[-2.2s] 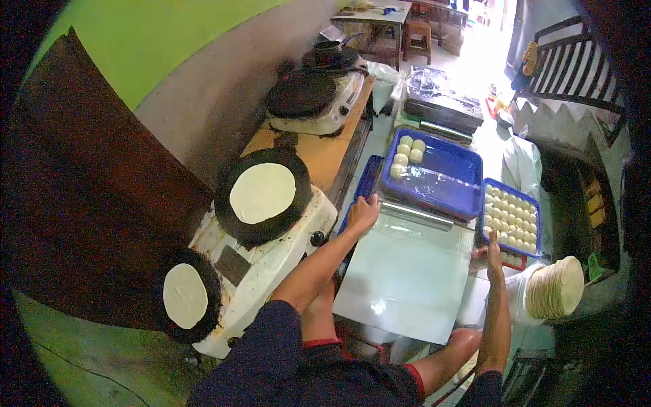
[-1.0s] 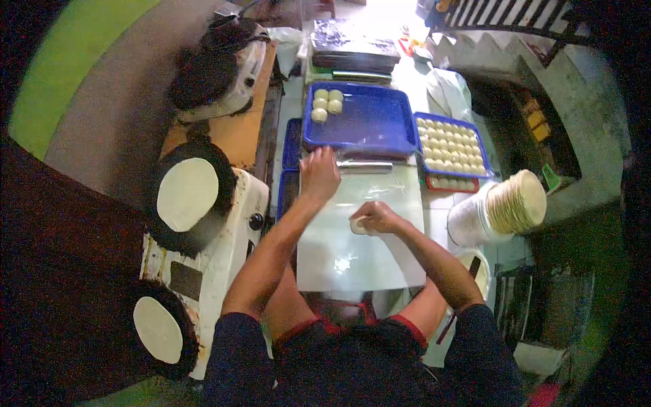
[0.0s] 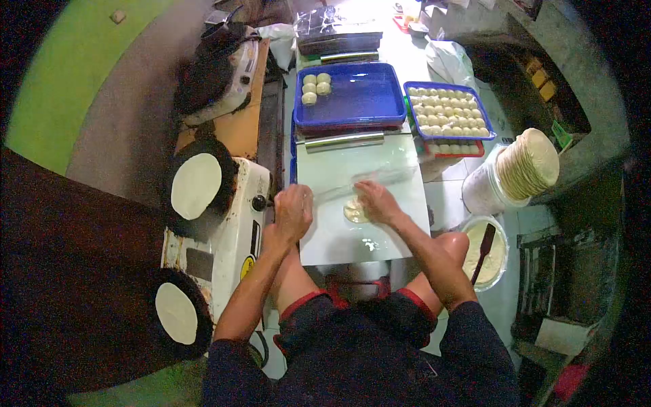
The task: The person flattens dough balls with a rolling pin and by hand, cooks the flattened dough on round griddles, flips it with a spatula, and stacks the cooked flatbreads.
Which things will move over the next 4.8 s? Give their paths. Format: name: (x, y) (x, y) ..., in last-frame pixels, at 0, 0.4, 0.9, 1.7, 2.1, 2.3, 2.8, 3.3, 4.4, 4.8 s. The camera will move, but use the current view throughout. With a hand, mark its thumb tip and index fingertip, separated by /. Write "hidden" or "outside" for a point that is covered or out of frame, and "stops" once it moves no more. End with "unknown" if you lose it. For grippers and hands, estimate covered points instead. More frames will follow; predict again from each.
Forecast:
steel rolling pin: (345, 141) (345, 141) (345, 141) (360, 214) (359, 208) (355, 191) (364, 199) (360, 190) (367, 197) (351, 162)
clear plastic sheet: (361, 181) (360, 181) (366, 200) (361, 201) (359, 199) (361, 201) (361, 200) (361, 199) (361, 201) (358, 196)
left hand: (308, 197)/(307, 194) (312, 197)/(311, 196) (317, 235)/(319, 231) (353, 261)/(359, 253) (355, 257)/(359, 253) (352, 259)/(357, 255) (352, 261)/(359, 254) (354, 262)/(357, 253) (343, 259)/(347, 256) (362, 229)/(359, 212)
right hand: (359, 200)/(358, 187) (361, 204)/(360, 197) (408, 186)/(407, 178) (351, 226)/(339, 209) (352, 219)/(339, 205) (346, 205)/(335, 187) (348, 201)/(344, 179) (351, 193)/(350, 178) (366, 206)/(352, 185) (344, 168)/(342, 147)

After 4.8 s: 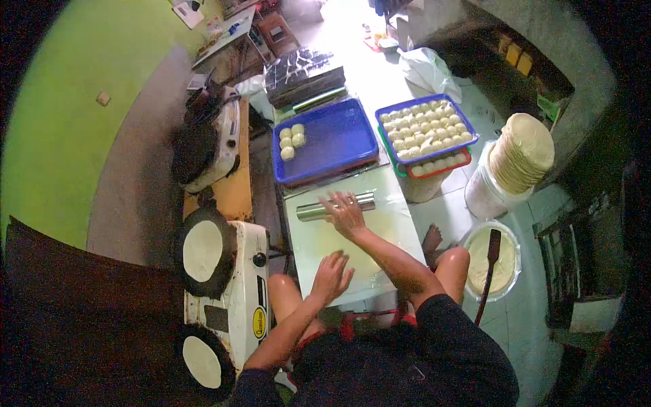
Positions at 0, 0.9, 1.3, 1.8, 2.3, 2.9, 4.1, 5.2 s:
round flatbread: (201, 361) (201, 361) (201, 361) (201, 361) (201, 361) (201, 363) (495, 258) (489, 261)
steel rolling pin: (336, 207) (332, 188) stops
long dark spatula: (488, 277) (498, 270) (228, 337) (225, 355) (225, 372) (223, 339) (500, 299) (492, 271)
left hand: (352, 270)/(347, 255) (291, 289)/(270, 272) (279, 332)/(267, 323) (281, 363)/(274, 355) (218, 383)/(220, 375) (199, 361)/(181, 346) (385, 271)/(387, 262) (330, 217)/(325, 209)
right hand: (327, 216)/(320, 197) (495, 300)/(504, 288) (257, 334)/(243, 331) (223, 364)/(216, 362) (235, 364)/(228, 362) (231, 338)/(227, 336) (500, 307)/(503, 295) (488, 266)/(491, 264)

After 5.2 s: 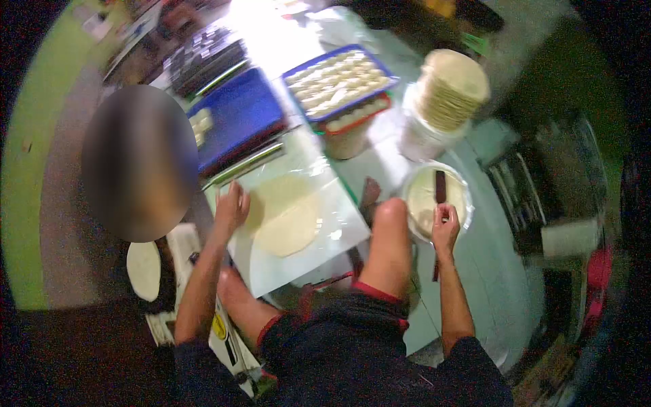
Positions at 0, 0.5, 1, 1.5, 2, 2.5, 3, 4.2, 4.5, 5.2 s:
pale dough piece: (284, 215) (285, 219) (293, 224) (293, 251) (156, 380) (184, 381) (185, 373) (186, 379) stops
pale dough piece: (205, 124) (205, 124) (205, 124) (205, 124) (205, 124) (205, 124) (205, 124) (205, 124) (205, 124) (239, 197)
long dark spatula: (439, 214) (423, 225) stops
clear plastic sheet: (290, 212) (236, 134) (236, 134) (236, 134) (236, 134) (236, 134) (236, 134) (264, 207) (260, 212) (235, 187)
left hand: (247, 196)/(240, 190) (242, 189)/(235, 176) (254, 208)/(253, 206) (268, 259)/(278, 263) (145, 400)/(153, 397) (196, 406)/(192, 399) (176, 392)/(171, 397) (216, 211)/(195, 209) (237, 207)/(225, 188) (212, 182)/(212, 180)
right hand: (433, 209)/(437, 206) (256, 186)/(257, 186) (281, 196)/(279, 190) (268, 248)/(248, 244) (144, 379)/(136, 377) (194, 376)/(190, 376) (218, 400)/(211, 394) (210, 118)/(215, 93) (206, 133)/(213, 113) (249, 206)/(238, 200)

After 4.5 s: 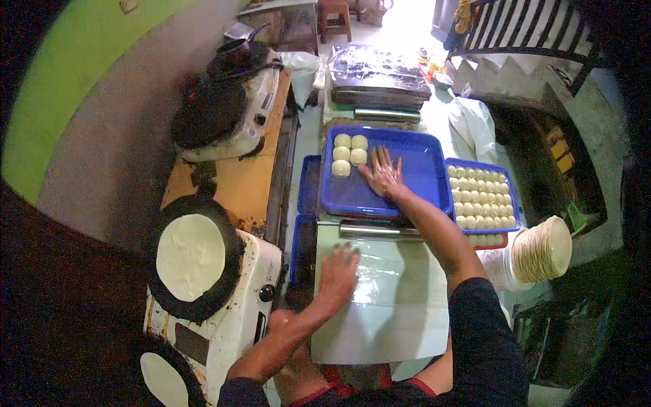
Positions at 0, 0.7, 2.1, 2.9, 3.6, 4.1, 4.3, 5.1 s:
pale dough piece: (358, 157) (385, 278) (387, 302) stops
steel rolling pin: (380, 232) (380, 232) (379, 231) (374, 310) (385, 290) (383, 281) (380, 288) (387, 293)
clear plastic sheet: (380, 295) (388, 265) (385, 302) (382, 297) (385, 298) (383, 297) stops
left hand: (354, 272)/(355, 247) (355, 238)/(354, 234) (359, 356)/(363, 348) (363, 359)/(368, 354) (364, 362)/(367, 359) stops
right hand: (357, 168)/(373, 150) (387, 293)/(377, 279) (413, 249)/(406, 228) (364, 325)/(360, 309) (374, 303)/(378, 287) (383, 283)/(390, 266) (368, 288)/(374, 257) (389, 308)/(387, 286)

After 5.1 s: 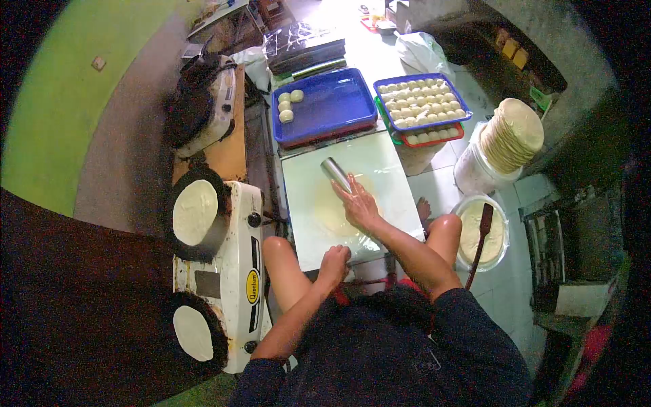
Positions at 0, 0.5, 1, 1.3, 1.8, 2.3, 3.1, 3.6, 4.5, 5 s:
round flatbread: (194, 213) (194, 213) (194, 213) (194, 213) (194, 213) (184, 215) (197, 216) (296, 175) (484, 233) (477, 234)
steel rolling pin: (350, 196) (330, 165) (323, 151) stops
long dark spatula: (478, 249) (478, 249) (478, 249) (486, 250) (226, 225) (196, 219) (220, 219) (341, 202) (477, 261) (480, 254)
clear plastic sheet: (348, 201) (349, 201) (349, 201) (349, 201) (349, 201) (349, 201) (349, 201) (349, 201) (366, 200) (369, 198)
left hand: (344, 264)/(347, 257) (353, 240)/(352, 229) (359, 198)/(357, 177) (358, 231)/(361, 207) (313, 247)/(305, 229) (274, 271)/(272, 261) (206, 225)/(203, 223) (282, 240)/(279, 227) (386, 252)/(384, 244) (358, 250)/(357, 232)
right hand: (347, 202)/(333, 180) (325, 171)/(319, 154) (473, 265)/(498, 266) (480, 272)/(491, 265) (268, 232)/(254, 223) (203, 221)/(197, 215) (234, 225)/(223, 217) (345, 214)/(339, 197) (475, 274)/(486, 267) (480, 271)/(478, 276)

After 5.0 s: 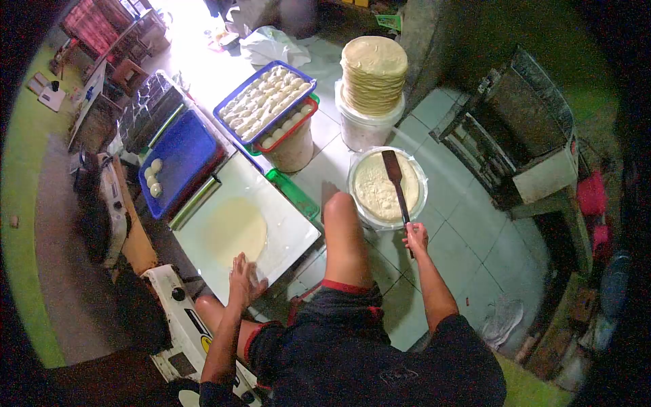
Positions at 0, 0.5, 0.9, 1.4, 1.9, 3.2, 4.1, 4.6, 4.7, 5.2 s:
pale dough piece: (235, 232) (235, 232) (236, 238) (242, 238) (204, 291) (135, 315) stops
long dark spatula: (402, 205) (387, 195) stops
clear plastic sheet: (244, 228) (232, 231) (187, 178) (187, 178) (187, 178) (187, 178) (187, 178) (180, 182) (181, 180) (214, 236)
left hand: (262, 278)/(252, 263) (156, 191)/(150, 182) (204, 232)/(195, 222) (217, 234)/(217, 233) (178, 290)/(187, 289) (151, 333)/(148, 327) (146, 330)/(147, 327) (158, 235)/(153, 239) (160, 222)/(162, 228) (173, 251)/(166, 258)
right hand: (408, 223)/(409, 228) (269, 198)/(271, 196) (209, 214)/(212, 214) (219, 213)/(224, 218) (173, 277)/(164, 276) (148, 326)/(147, 317) (139, 315)/(132, 300) (219, 130)/(230, 133) (218, 129)/(235, 142) (156, 191)/(162, 184)

